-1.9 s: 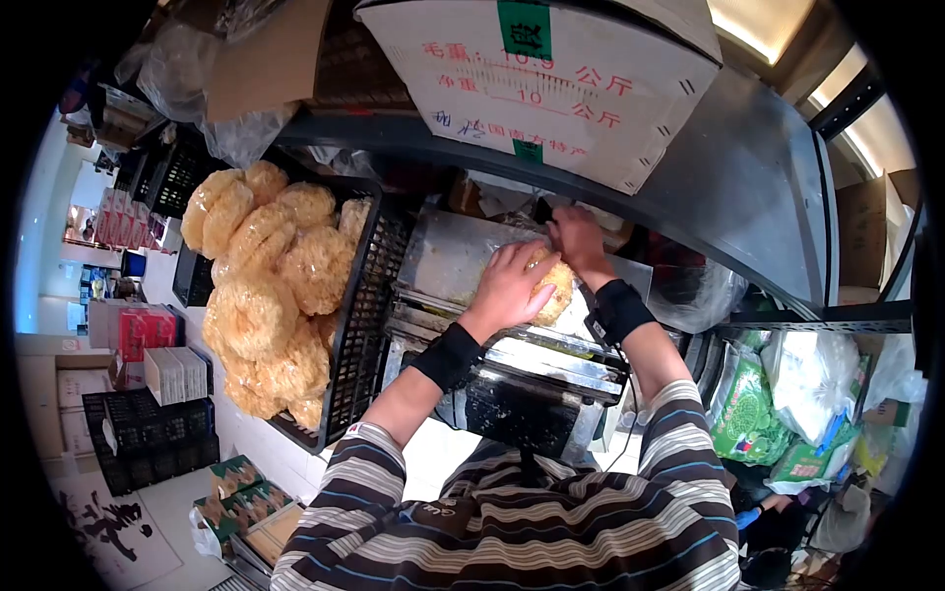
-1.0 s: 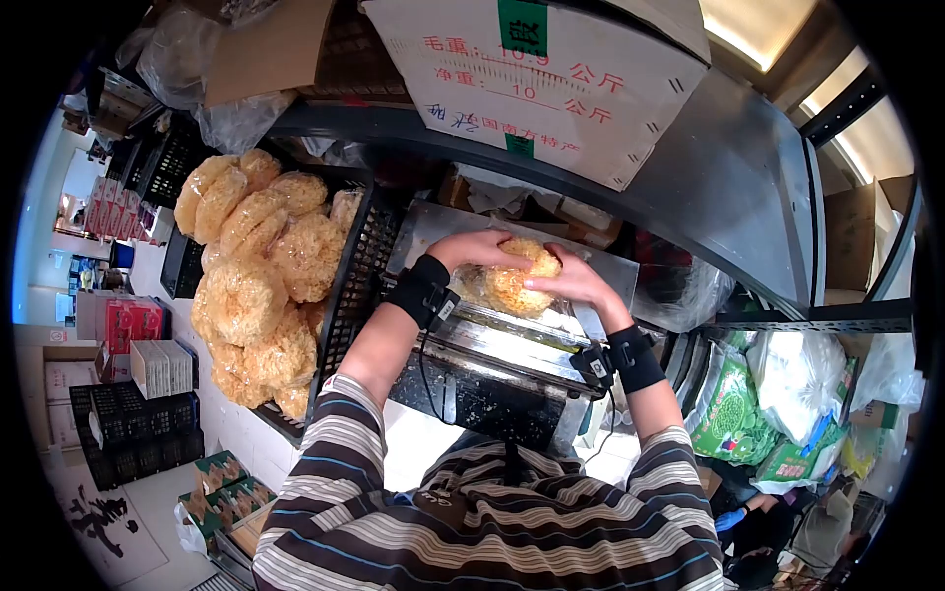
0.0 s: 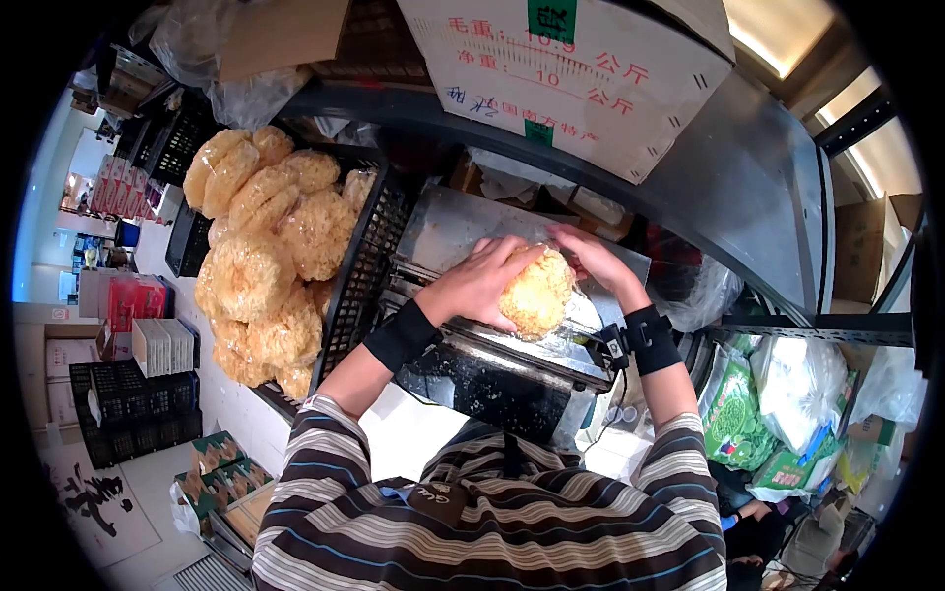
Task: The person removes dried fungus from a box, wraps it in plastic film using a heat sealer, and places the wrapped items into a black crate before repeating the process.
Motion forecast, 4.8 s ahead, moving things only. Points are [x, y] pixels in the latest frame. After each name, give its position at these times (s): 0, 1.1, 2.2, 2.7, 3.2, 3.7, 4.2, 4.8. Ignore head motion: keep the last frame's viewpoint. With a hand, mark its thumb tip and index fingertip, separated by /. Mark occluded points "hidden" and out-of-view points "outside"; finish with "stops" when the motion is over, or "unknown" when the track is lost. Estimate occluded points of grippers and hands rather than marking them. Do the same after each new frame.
stack of yellow dried fungus: [536, 291] [528, 293] [429, 434] [452, 423] [453, 430] [453, 433] [453, 430] [459, 407]
clear plastic film sheet: [558, 295] [528, 297] [439, 412] [458, 399] [453, 404] [449, 406] [444, 404] [452, 395]
left hand: [517, 322]/[548, 242] [518, 321]/[538, 244] [429, 461]/[432, 393] [448, 455]/[462, 378] [454, 383]/[452, 390] [448, 393]/[444, 397] [426, 377]/[423, 377] [428, 383]/[455, 368]
right hand: [566, 228]/[552, 241] [536, 333]/[546, 252] [451, 465]/[458, 396] [464, 459]/[484, 379] [471, 465]/[482, 396] [476, 464]/[482, 400] [474, 460]/[480, 398] [476, 439]/[491, 367]

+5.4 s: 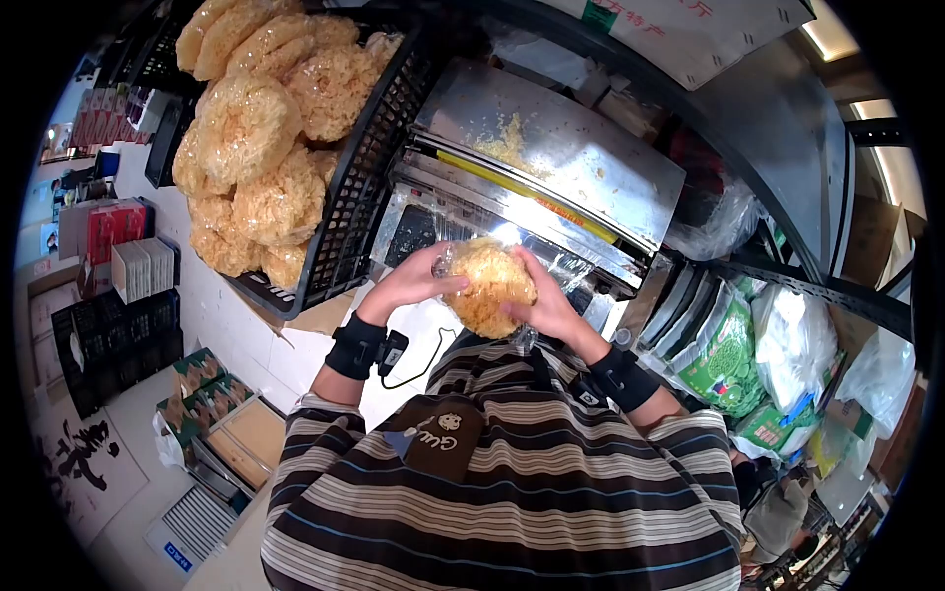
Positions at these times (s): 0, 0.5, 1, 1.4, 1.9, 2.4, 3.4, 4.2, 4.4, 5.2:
stack of yellow dried fungus: [486, 288] [485, 286] [483, 284] [475, 291] [472, 290] [464, 289] [464, 295] [458, 298] [456, 303] [412, 382]
clear plastic film sheet: [486, 278] [479, 276] [482, 283] [486, 292] [483, 287] [474, 282] [470, 293] [466, 296] [461, 307] [411, 378]
left hand: [473, 275]/[471, 246] [464, 278]/[435, 246] [487, 290]/[461, 268] [471, 296]/[452, 277] [463, 293]/[455, 275] [462, 292]/[448, 268] [444, 297]/[446, 279] [437, 303]/[436, 281] [437, 304]/[440, 281] [395, 390]/[388, 349]
right hand: [501, 307]/[521, 242] [501, 291]/[517, 251] [499, 287]/[520, 245] [537, 286]/[538, 257] [533, 276]/[533, 273] [534, 272]/[534, 260] [525, 310]/[536, 266] [553, 318]/[560, 282] [501, 269]/[480, 269] [414, 334]/[405, 336]

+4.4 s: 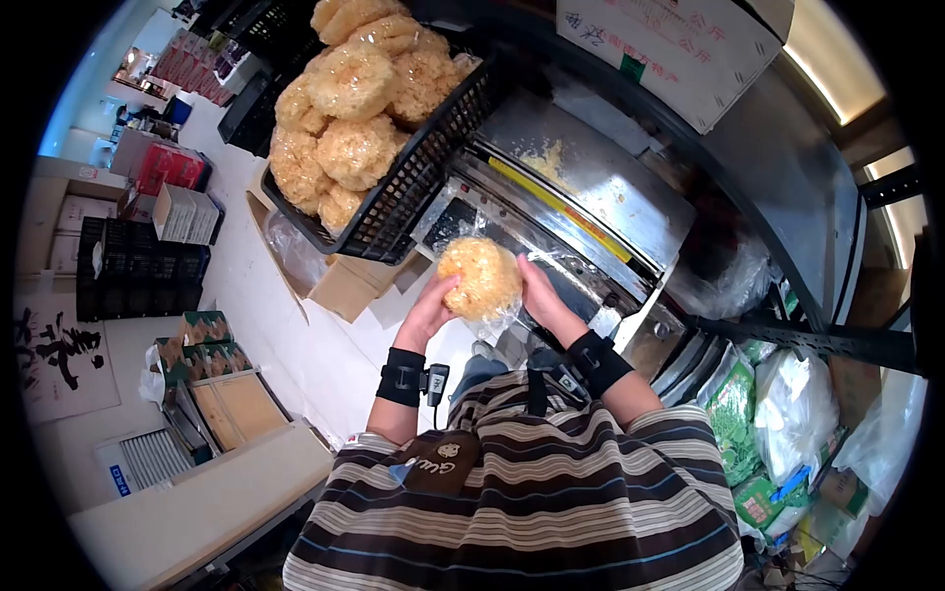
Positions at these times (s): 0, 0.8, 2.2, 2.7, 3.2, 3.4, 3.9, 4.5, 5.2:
stack of yellow dried fungus: [478, 278] [419, 337] [294, 375] [293, 400] [297, 409] [304, 409] [318, 411] [321, 418] [322, 420]
clear plastic film sheet: [481, 282] [419, 333] [295, 369] [288, 392] [302, 397] [310, 397] [334, 398] [331, 406] [329, 408]
left hand: [462, 271]/[469, 261] [402, 333]/[407, 305] [289, 399]/[261, 332] [301, 413]/[278, 355] [308, 427]/[287, 363] [315, 429]/[296, 367] [330, 437]/[309, 375] stops
right hand: [523, 253]/[506, 255] [435, 290]/[425, 296] [313, 387]/[298, 324] [287, 370]/[281, 358] [319, 368]/[329, 373] [342, 367]/[347, 367] [358, 379]/[352, 352] [336, 366]/[337, 348] [338, 364]/[336, 354]

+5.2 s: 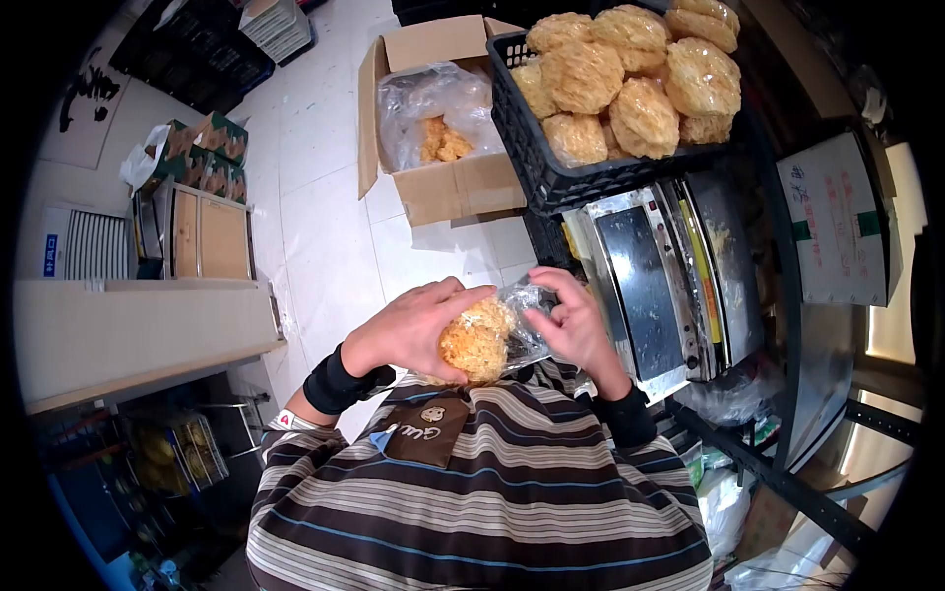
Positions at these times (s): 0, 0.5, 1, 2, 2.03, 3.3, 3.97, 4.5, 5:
stack of yellow dried fungus: [472, 340] [472, 339] [477, 339] [476, 344] [476, 344] [490, 353] [483, 360] [474, 312] [468, 300]
clear plastic film sheet: [495, 331] [494, 331] [496, 327] [487, 337] [487, 337] [494, 348] [484, 359] [474, 312] [470, 303]
left hand: [465, 372]/[494, 288] [469, 373]/[496, 284] [472, 374]/[497, 283] [473, 375]/[506, 292] [473, 375]/[506, 292] [486, 384]/[519, 290] [474, 391]/[508, 321] [480, 314]/[463, 233] [468, 300]/[442, 225]
right hand: [547, 291]/[546, 279] [549, 289]/[544, 282] [537, 327]/[539, 321] [517, 313]/[521, 308] [516, 310]/[522, 307] [490, 295]/[503, 298] [466, 337]/[456, 351] [515, 271]/[499, 260] [505, 257]/[491, 244]

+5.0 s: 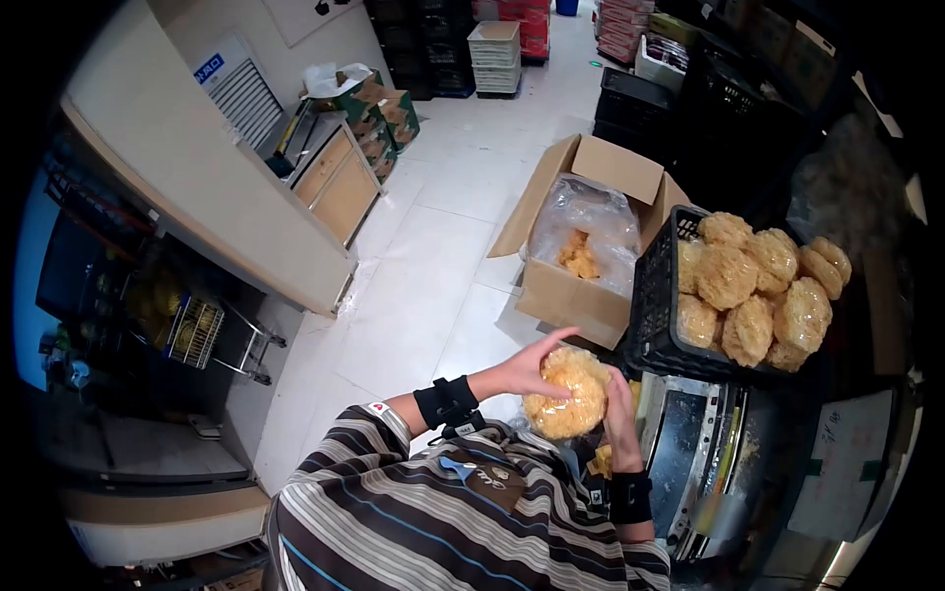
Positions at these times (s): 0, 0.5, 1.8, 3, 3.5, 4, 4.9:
stack of yellow dried fungus: [565, 392] [595, 380] [579, 396] [554, 435] [552, 457] [548, 458] [573, 449]
clear plastic film sheet: [565, 394] [592, 386] [585, 388] [576, 426] [573, 448] [568, 448] [577, 447]
left hand: [573, 391]/[585, 327] [596, 378]/[600, 319] [575, 399]/[606, 334] [557, 417]/[583, 404] [547, 457]/[591, 432] [550, 448]/[590, 388] [550, 475]/[613, 390]
right hand: [610, 377]/[602, 361] [613, 390]/[640, 344] [583, 422]/[625, 355] [647, 390]/[639, 391] [661, 425]/[651, 426] [658, 426]/[650, 427] [603, 505]/[614, 489]

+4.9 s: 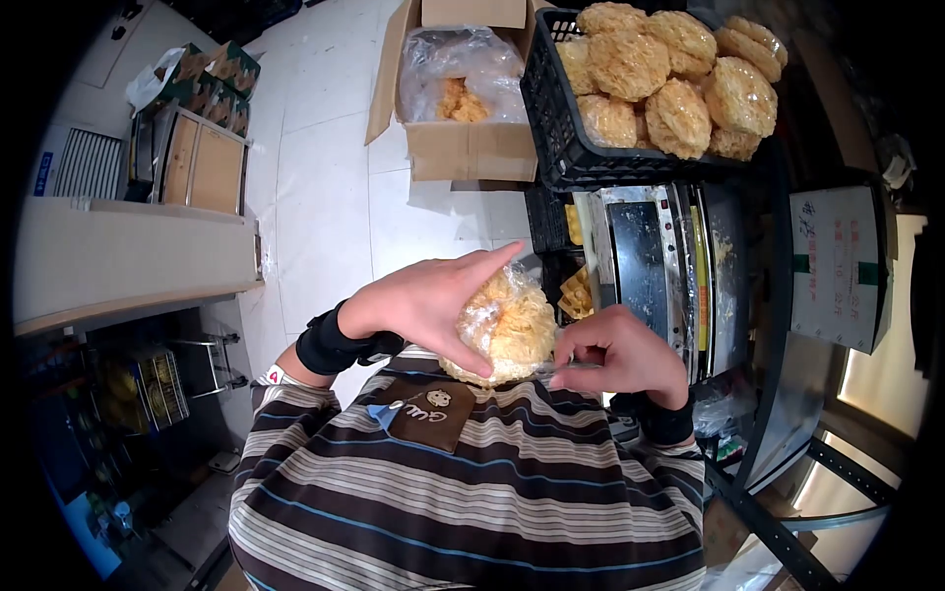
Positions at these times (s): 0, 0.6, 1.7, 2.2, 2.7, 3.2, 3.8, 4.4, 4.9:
clear plastic film sheet: [505, 324] [509, 328] [513, 332] [518, 326] [515, 323] [511, 329] [512, 342] [514, 343] [525, 338]
left hand: [489, 370]/[522, 235] [482, 381]/[523, 259] [489, 393]/[540, 242] [484, 386]/[540, 235] [477, 378]/[544, 271] [474, 375]/[535, 303] [477, 376]/[540, 313] [487, 367]/[543, 315] [501, 372]/[546, 330]
right hand: [567, 385]/[574, 359] [570, 303]/[570, 317] [544, 308]/[550, 299] [567, 294]/[572, 289] [562, 322]/[557, 269] [571, 320]/[575, 310] [581, 375]/[577, 368] [575, 389]/[565, 377] [583, 373]/[577, 363]

